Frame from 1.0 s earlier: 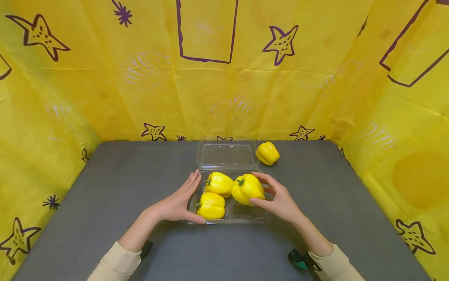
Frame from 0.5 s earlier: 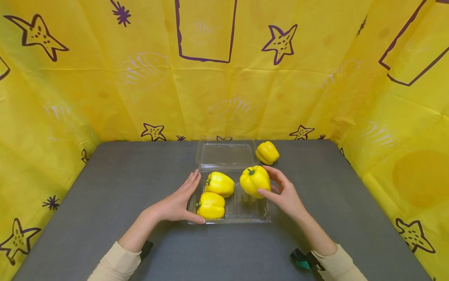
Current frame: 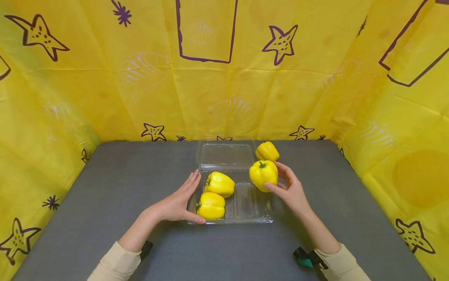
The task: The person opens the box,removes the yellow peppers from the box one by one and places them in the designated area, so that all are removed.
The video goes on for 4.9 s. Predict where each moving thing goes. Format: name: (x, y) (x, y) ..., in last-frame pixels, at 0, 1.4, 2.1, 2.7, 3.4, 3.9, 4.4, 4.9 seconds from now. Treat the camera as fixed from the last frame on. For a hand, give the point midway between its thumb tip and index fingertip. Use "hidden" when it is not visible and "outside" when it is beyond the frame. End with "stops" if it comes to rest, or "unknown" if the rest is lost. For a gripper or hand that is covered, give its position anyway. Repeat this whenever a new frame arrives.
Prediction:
yellow bell pepper: (264, 176) (287, 166) (293, 160) (291, 155) stops
right hand: (269, 174) (292, 163) (297, 157) (295, 151) stops

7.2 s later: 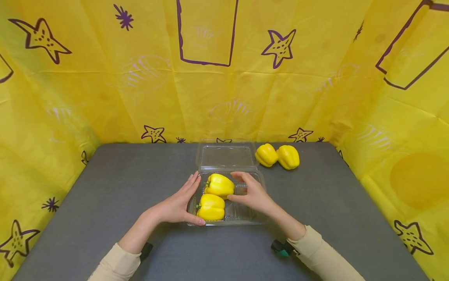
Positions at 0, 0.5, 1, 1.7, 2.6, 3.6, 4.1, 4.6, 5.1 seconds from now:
yellow bell pepper: (220, 186) (220, 186) (220, 185) (220, 185) (225, 183) (241, 180) (254, 175) (268, 172) (282, 171)
right hand: (227, 187) (223, 188) (222, 189) (220, 189) (225, 186) (242, 182) (257, 178) (272, 175) (286, 174)

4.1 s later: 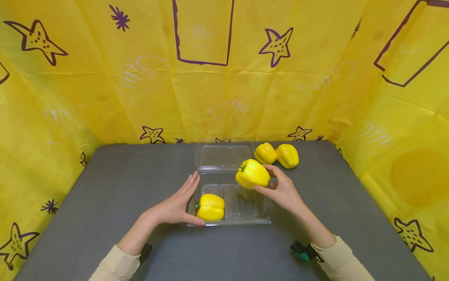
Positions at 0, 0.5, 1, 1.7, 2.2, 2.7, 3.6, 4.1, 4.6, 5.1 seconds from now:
yellow bell pepper: (253, 175) (267, 172) (281, 170) (301, 168) (312, 165) (316, 162) (311, 158) stops
right hand: (255, 178) (271, 175) (285, 174) (306, 170) (317, 167) (322, 164) (316, 160) stops

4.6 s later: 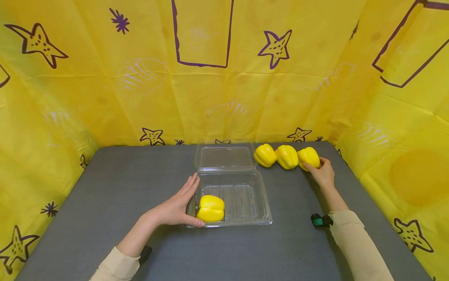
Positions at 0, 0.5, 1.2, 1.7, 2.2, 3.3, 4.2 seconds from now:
right hand: (313, 161) (314, 161) (307, 160) (289, 162) (275, 167) (236, 188) (213, 205)

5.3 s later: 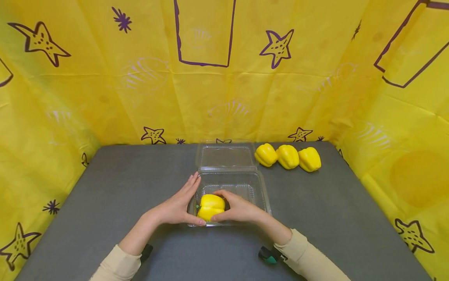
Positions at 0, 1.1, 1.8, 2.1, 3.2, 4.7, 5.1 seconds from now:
yellow bell pepper: (211, 208) (212, 207) (213, 208) (213, 208) (222, 197) (272, 179) (281, 178)
right hand: (209, 209) (210, 209) (210, 209) (210, 208) (221, 196) (275, 179) (284, 178)

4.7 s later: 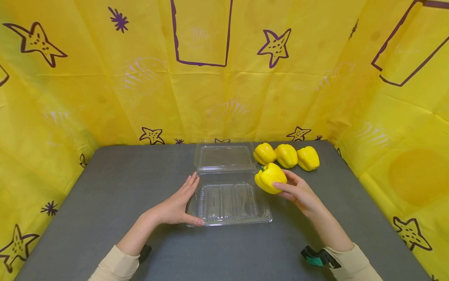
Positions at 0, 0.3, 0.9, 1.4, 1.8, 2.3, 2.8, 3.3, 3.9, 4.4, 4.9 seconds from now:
yellow bell pepper: (271, 179) (279, 178) (294, 176) (305, 176) (315, 174) (325, 173) (333, 169) (333, 166) (331, 164) (330, 164) hidden
right hand: (273, 178) (282, 178) (296, 176) (309, 177) (318, 175) (329, 174) (335, 169) (333, 164) stops

